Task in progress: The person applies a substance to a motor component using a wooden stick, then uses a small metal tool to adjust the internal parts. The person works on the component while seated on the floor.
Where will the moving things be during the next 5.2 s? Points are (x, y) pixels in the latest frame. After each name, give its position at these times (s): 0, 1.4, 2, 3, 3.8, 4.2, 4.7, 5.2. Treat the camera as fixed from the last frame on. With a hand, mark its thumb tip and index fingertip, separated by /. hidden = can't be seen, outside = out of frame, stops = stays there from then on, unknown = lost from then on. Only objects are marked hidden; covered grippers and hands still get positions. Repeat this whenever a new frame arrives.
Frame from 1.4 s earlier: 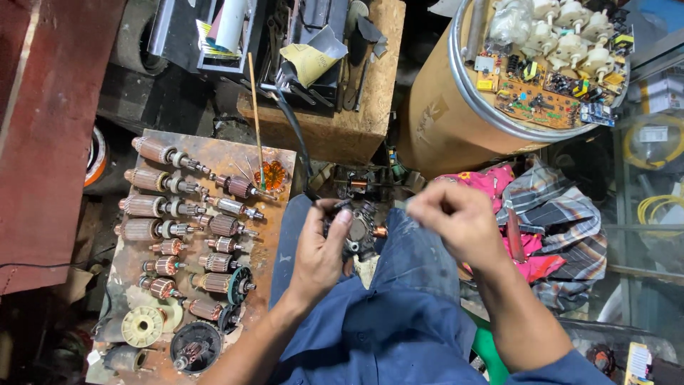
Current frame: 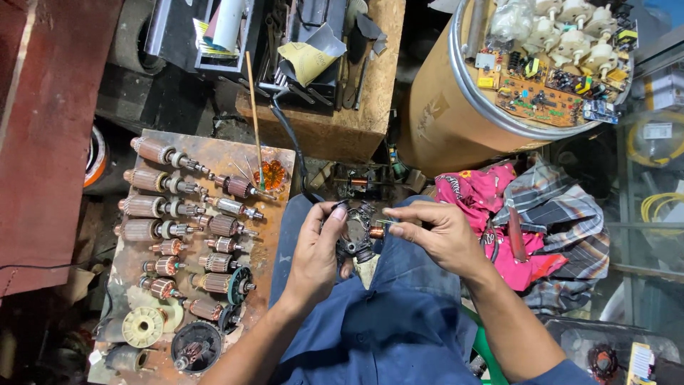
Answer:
motor stator with copper coil and black cable: (356, 231) (387, 219) (424, 204) (449, 200) (447, 194) (443, 192) (410, 202) (360, 230)
small thin greenish rod tool: (387, 221) hidden hidden hidden (461, 203) (466, 208) (434, 215) (391, 224)
left hand: (339, 208)/(347, 209) (373, 193)/(377, 199) (414, 177)/(414, 185) (451, 174)/(449, 182) (443, 171)/(442, 180) (437, 169)/(437, 178) (400, 176)/(404, 184) (344, 207)/(350, 208)
right hand: (391, 227)/(387, 221) (474, 213)/(491, 182) (471, 197)/(464, 202) (459, 215)/(466, 194) (472, 202)/(468, 211) (474, 220)/(466, 207) (435, 210)/(437, 188) (398, 229)/(396, 220)

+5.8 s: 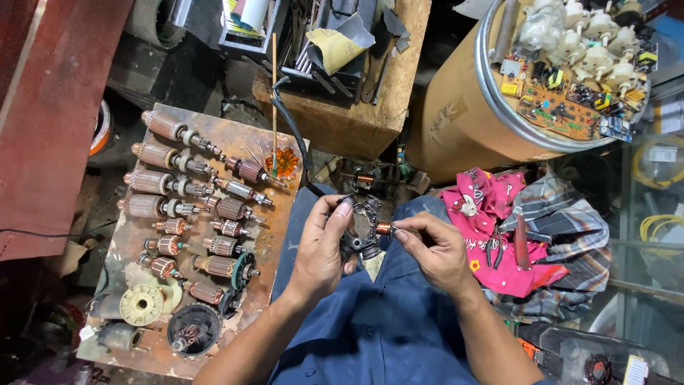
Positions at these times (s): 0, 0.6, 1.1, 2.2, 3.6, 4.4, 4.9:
motor stator with copper coil and black cable: (361, 227) (360, 227) (363, 231) (370, 239) stops
small thin greenish rod tool: (393, 228) (403, 246) (398, 253) (403, 234) (403, 229) (401, 244) (401, 228)
left hand: (345, 203)/(351, 200) (340, 210)/(342, 204) (345, 213)/(349, 206) (354, 227)/(355, 213) stops
right hand: (399, 233)/(396, 229) (416, 252)/(411, 253) (411, 255)/(406, 259) (421, 243)/(415, 241) (419, 238)/(415, 239) (411, 250)/(409, 252) (418, 237)/(413, 235)

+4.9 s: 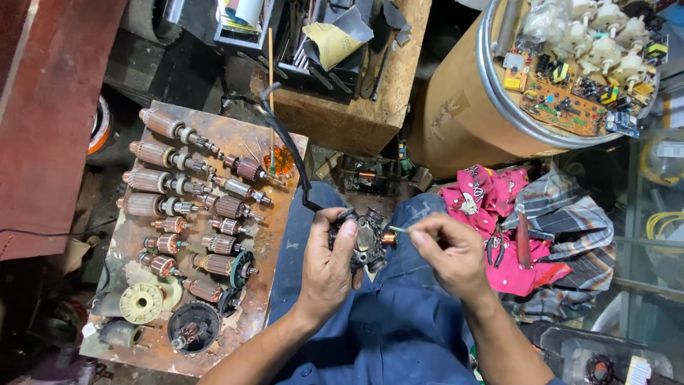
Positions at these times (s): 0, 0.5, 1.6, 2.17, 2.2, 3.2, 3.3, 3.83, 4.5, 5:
small thin greenish rod tool: (400, 229) (396, 250) (400, 230) (399, 238) (398, 239) (393, 246) (389, 249) (395, 245) (392, 249) (394, 251)
right hand: (417, 238)/(411, 236) (414, 258)/(410, 259) (416, 238)/(413, 239) (411, 244)/(407, 245) (409, 246)/(405, 248) (404, 255)/(401, 256) (405, 257)/(401, 260) (407, 253)/(405, 256) (408, 257)/(406, 261) (406, 260)/(405, 262)

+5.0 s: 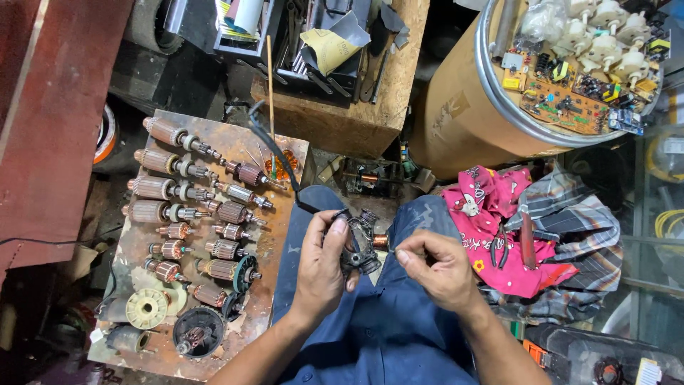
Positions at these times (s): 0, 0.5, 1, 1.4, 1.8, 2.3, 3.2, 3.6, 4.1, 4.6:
left hand: (339, 223)/(350, 218) (341, 227)/(350, 223) (353, 233)/(355, 225) (348, 229)/(348, 219) (343, 224)/(348, 217) (344, 224)/(355, 226) (337, 221)/(345, 218) (345, 220)/(349, 218) (351, 230)/(356, 221) (352, 231)/(355, 220)
right hand: (402, 259)/(401, 260) (404, 251)/(401, 254) (411, 247)/(408, 247) (411, 251)/(406, 251) (404, 259)/(402, 262) (406, 251)/(404, 253) (404, 259)/(402, 261) (406, 263)/(403, 265) (409, 246)/(405, 248) (407, 256)/(404, 257)

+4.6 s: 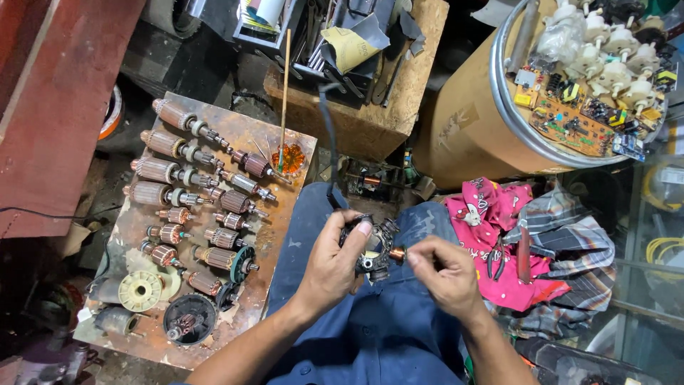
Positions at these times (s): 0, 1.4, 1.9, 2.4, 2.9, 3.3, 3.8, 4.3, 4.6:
right hand: (413, 260)/(410, 261) (421, 251)/(418, 249) (420, 256)/(418, 256) (414, 263)/(411, 261) (411, 262)/(409, 263) (417, 252)/(413, 253) stops

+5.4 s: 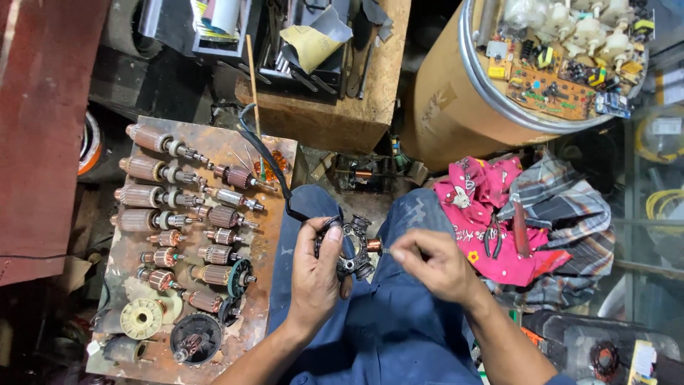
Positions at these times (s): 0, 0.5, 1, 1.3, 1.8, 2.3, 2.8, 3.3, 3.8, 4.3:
motor stator with copper coil and black cable: (352, 247) (360, 253) (368, 281) (372, 287) (363, 264) (354, 254) (352, 247) stops
small thin greenish rod tool: (387, 250) (398, 241) (403, 264) (409, 271) (397, 258) (393, 243) (394, 253) (395, 242) (392, 233) (390, 262)
left hand: (335, 233)/(338, 225) (348, 258)/(350, 229) (344, 303)/(355, 277) (346, 323)/(359, 303) (342, 290)/(347, 251) (346, 246)/(348, 211) (347, 232)/(348, 212) (341, 225)/(345, 209) (346, 230)/(352, 213) (345, 230)/(349, 212)
right hand: (398, 256)/(396, 260) (415, 249)/(410, 246) (419, 270)/(418, 267) (423, 275)/(420, 269) (410, 266)/(406, 264) (409, 250)/(405, 249) (412, 260)/(406, 258) (413, 249)/(410, 248) (410, 242)/(406, 240) (402, 265)/(403, 275)

